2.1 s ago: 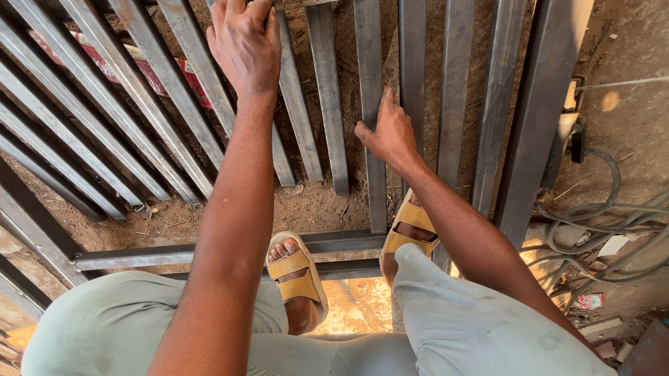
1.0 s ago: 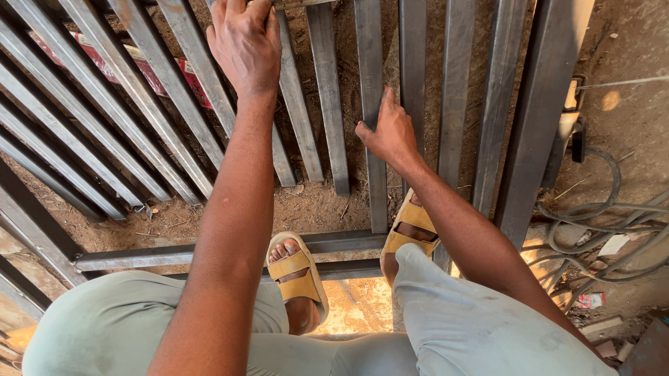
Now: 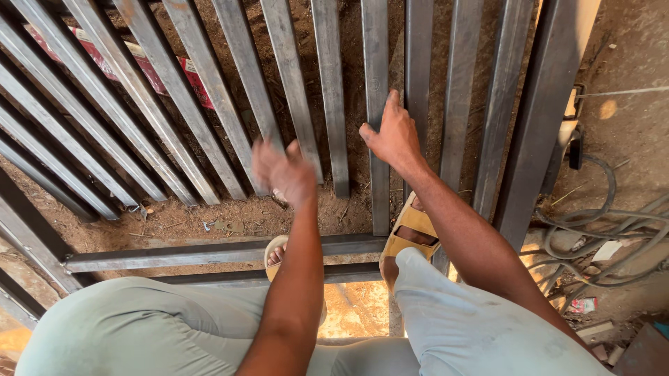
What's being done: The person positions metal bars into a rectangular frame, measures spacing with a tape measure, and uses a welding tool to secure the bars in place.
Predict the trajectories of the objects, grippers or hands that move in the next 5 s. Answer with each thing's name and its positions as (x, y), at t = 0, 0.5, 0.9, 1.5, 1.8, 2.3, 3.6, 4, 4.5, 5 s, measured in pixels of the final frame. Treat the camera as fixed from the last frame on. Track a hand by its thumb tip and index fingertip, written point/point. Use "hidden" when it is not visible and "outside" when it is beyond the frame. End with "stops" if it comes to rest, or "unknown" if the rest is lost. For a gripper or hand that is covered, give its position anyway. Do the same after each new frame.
welding electrode holder with rod: (565, 134) (565, 134) (565, 134) (565, 134) (565, 134) (565, 134) (557, 140) (626, 130) (514, 155) (464, 167)
left hand: (296, 141)/(269, 137) (382, 30)/outside (374, 34)/outside (376, 35)/outside (376, 34)/outside (397, 55)/(354, 4) (391, 77)/(357, 57) (392, 74)/(361, 59) (391, 75)/(360, 59) (391, 76)/(355, 55)
right hand: (366, 128)/(400, 89) (355, 119)/(391, 89) (356, 128)/(390, 87) (357, 132)/(393, 88) (357, 133)/(392, 91) (362, 122)/(384, 98) (541, 145)/(550, 150) (590, 145)/(631, 150) (476, 210)/(494, 160) (417, 207)/(445, 160)

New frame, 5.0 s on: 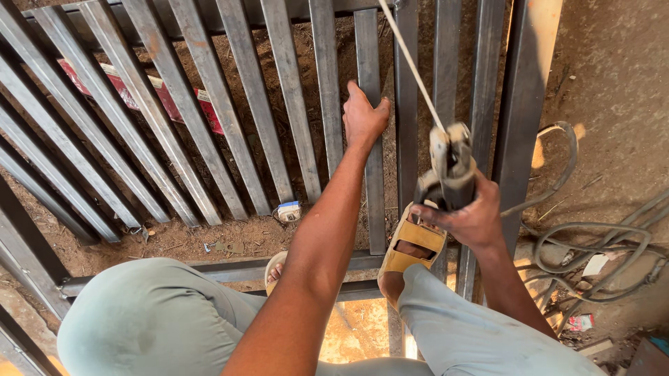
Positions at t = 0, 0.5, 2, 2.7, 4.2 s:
square steel bar: (371, 132) (371, 131) (371, 138) (342, 109) (368, 146)
welding electrode holder with rod: (455, 175) (461, 162) (530, 128) (614, 187) (452, 113)
left hand: (385, 101)/(353, 83) (385, 101)/(352, 82) (385, 99)/(357, 86) (371, 97)/(349, 78) (382, 95)/(356, 83)
right hand: (415, 212)/(438, 169) (419, 206)/(436, 174) (492, 157)/(522, 119) (589, 181)/(614, 182) (413, 163)/(489, 92)

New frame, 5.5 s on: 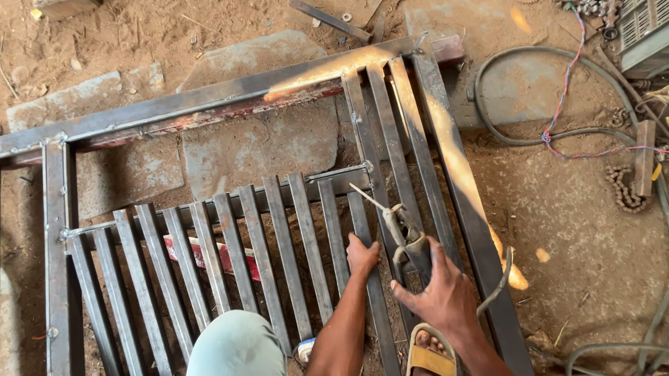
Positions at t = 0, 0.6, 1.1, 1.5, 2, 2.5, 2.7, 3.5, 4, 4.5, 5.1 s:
square steel bar: (373, 284) (373, 285) (340, 278) (372, 291) (373, 288) stops
welding electrode holder with rod: (411, 243) (409, 255) (392, 251) (401, 257) (402, 256) (406, 254) (406, 254) stops
right hand: (394, 287)/(432, 232) (388, 291)/(428, 238) (393, 293)/(429, 246) (391, 295)/(424, 246) (391, 297)/(426, 241) (392, 299)/(426, 243) (393, 298)/(425, 244) (391, 299)/(424, 246) (392, 298)/(426, 245) stops

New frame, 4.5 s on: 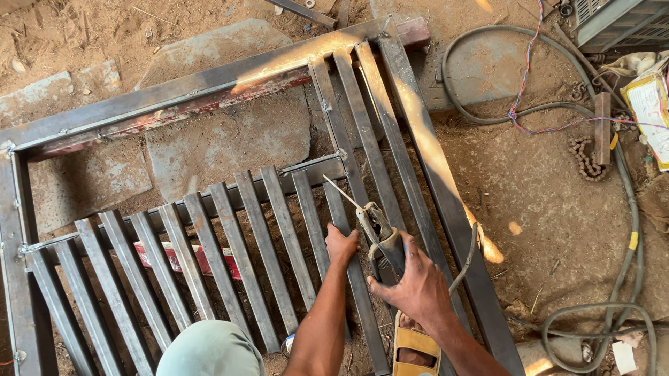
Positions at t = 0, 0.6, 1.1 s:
square steel bar: (354, 270) (354, 271) (345, 258)
welding electrode holder with rod: (385, 237) (386, 236) (500, 227)
left hand: (356, 231)/(339, 227) (355, 232)/(337, 228) (351, 227)/(328, 218)
right hand: (370, 283)/(401, 227) (371, 285)/(405, 227) (478, 244)/(525, 221)

